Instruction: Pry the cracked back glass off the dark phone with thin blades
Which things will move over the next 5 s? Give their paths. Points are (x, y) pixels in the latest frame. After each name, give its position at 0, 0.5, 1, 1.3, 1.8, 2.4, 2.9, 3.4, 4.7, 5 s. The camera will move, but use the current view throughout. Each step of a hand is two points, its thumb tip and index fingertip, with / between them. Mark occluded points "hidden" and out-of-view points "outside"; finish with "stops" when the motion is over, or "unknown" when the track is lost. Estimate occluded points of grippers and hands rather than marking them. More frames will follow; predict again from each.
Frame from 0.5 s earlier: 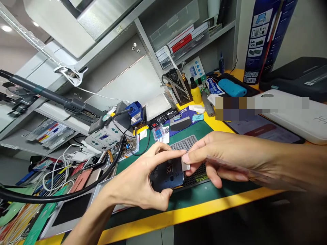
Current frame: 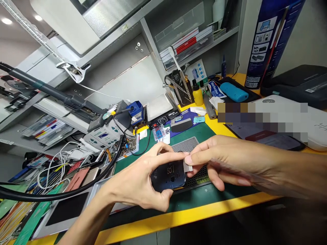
dark phone with cracked back glass: (168, 174) (167, 171) (178, 166) (177, 168) (177, 169) (172, 170) (175, 168) (177, 169) (174, 165) (174, 164)
thin metal razor blade: (188, 165) (186, 162) (198, 155) (198, 157) (196, 159) (188, 154) (190, 160) (194, 159) (200, 124) (192, 121)
clear plastic sheet: (248, 176) (243, 176) (233, 167) (225, 169) (213, 177) (200, 184) (204, 182) hidden (198, 159) (198, 159)
left hand: (165, 192)/(192, 159) (164, 189)/(189, 156) (180, 184)/(183, 148) (183, 181)/(183, 151) (183, 179)/(180, 149) (181, 179)/(180, 154) (181, 179)/(180, 157) (183, 179)/(181, 152) (175, 174)/(180, 150) (175, 173)/(178, 147)
right hand: (187, 161)/(193, 174) (189, 155)/(195, 175) (202, 156)/(205, 163) (198, 154)/(206, 162) (198, 156)/(204, 161) (191, 159)/(197, 165) (190, 159)/(196, 164) (193, 159)/(201, 164) (201, 123)/(208, 132) (192, 126)/(202, 132)

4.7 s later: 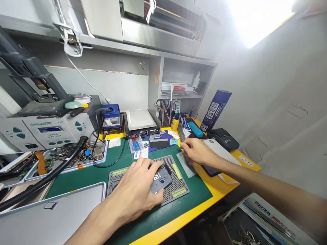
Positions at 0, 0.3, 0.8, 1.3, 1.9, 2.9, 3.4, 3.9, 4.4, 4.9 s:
dark phone with cracked back glass: (157, 178) (157, 177) (154, 177) (153, 178) (152, 177) (149, 177) (154, 177) (152, 166) (131, 173) (128, 177)
thin metal razor blade: (180, 145) (177, 142) (166, 167) (166, 167) (169, 167) (171, 167) (173, 168) (163, 156) (154, 140) (152, 140)
left hand: (159, 187)/(163, 165) (159, 186)/(162, 161) (160, 186)/(157, 160) (158, 186)/(157, 159) (152, 189)/(155, 155) (144, 194)/(156, 155) (151, 191)/(160, 157) (151, 171)/(153, 151) (134, 145)/(157, 155) (136, 145)/(157, 156)
right hand: (181, 145)/(185, 153) (177, 145)/(183, 152) (167, 171)/(170, 173) (167, 170)/(170, 171) (167, 166)/(168, 170) (170, 164)/(164, 173) (169, 164)/(174, 170) (163, 147)/(169, 161) (172, 140)/(176, 150) (173, 144)/(181, 149)

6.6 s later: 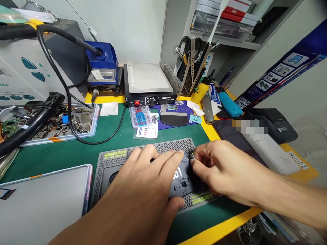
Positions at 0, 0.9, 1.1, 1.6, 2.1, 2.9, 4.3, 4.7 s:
dark phone with cracked back glass: (171, 178) (171, 178) (172, 178) (174, 180) (172, 182) (172, 190) (153, 149) (149, 140)
thin metal razor blade: (193, 157) (196, 164) (197, 163) (209, 166) (213, 169) (220, 177) (176, 131) (173, 122)
yellow squeeze bottle with needle tip: (200, 93) (200, 93) (200, 93) (200, 93) (200, 93) (200, 93) (204, 90) (239, 176)
left hand: (174, 192)/(182, 157) (173, 191)/(181, 151) (171, 190)/(181, 152) (167, 193)/(182, 144) (166, 201)/(189, 155) (159, 214)/(199, 162) (154, 161)/(174, 117) (155, 156)/(169, 109)
right hand: (195, 166)/(208, 176) (192, 165)/(211, 181) (192, 166)/(212, 181) (202, 161)/(215, 192) (208, 164)/(222, 203) (213, 167)/(230, 222) (204, 84)/(209, 86) (228, 190)/(241, 180)

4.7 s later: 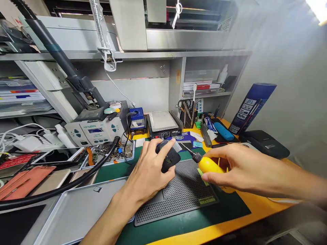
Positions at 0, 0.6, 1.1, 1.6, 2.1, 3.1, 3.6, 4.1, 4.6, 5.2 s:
dark phone with cracked back glass: (167, 155) (169, 157) (169, 158) (169, 158) (169, 159) (177, 186) stops
thin metal razor blade: (177, 146) (180, 149) (179, 150) (179, 150) (179, 151) (195, 180) (194, 185) (192, 184) (191, 182) (194, 185)
yellow squeeze bottle with needle tip: (215, 171) (207, 169) (210, 170) (216, 177) (222, 150) (198, 127) stops
left hand: (170, 165)/(174, 140) (173, 166)/(177, 142) (173, 168)/(177, 143) (173, 168)/(176, 143) (173, 168)/(177, 143) (184, 200)/(196, 174) (184, 197)/(188, 172) (183, 196)/(185, 166) stops
right hand: (203, 173)/(216, 174) (194, 174)/(221, 173) (197, 177)/(223, 174) (202, 183)/(230, 183) (212, 150)/(225, 151) (202, 172)/(209, 181) (194, 189)/(201, 193) (193, 189)/(200, 196) (191, 190)/(197, 194) (192, 188)/(202, 199)

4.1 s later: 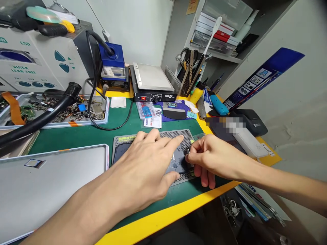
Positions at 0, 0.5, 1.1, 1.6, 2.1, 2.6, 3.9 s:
right hand: (188, 162)/(197, 170) (186, 163)/(195, 169) (187, 161)/(199, 173) (186, 162)/(194, 168) (184, 159)/(197, 172) (185, 155)/(194, 171) (188, 160)/(196, 175)

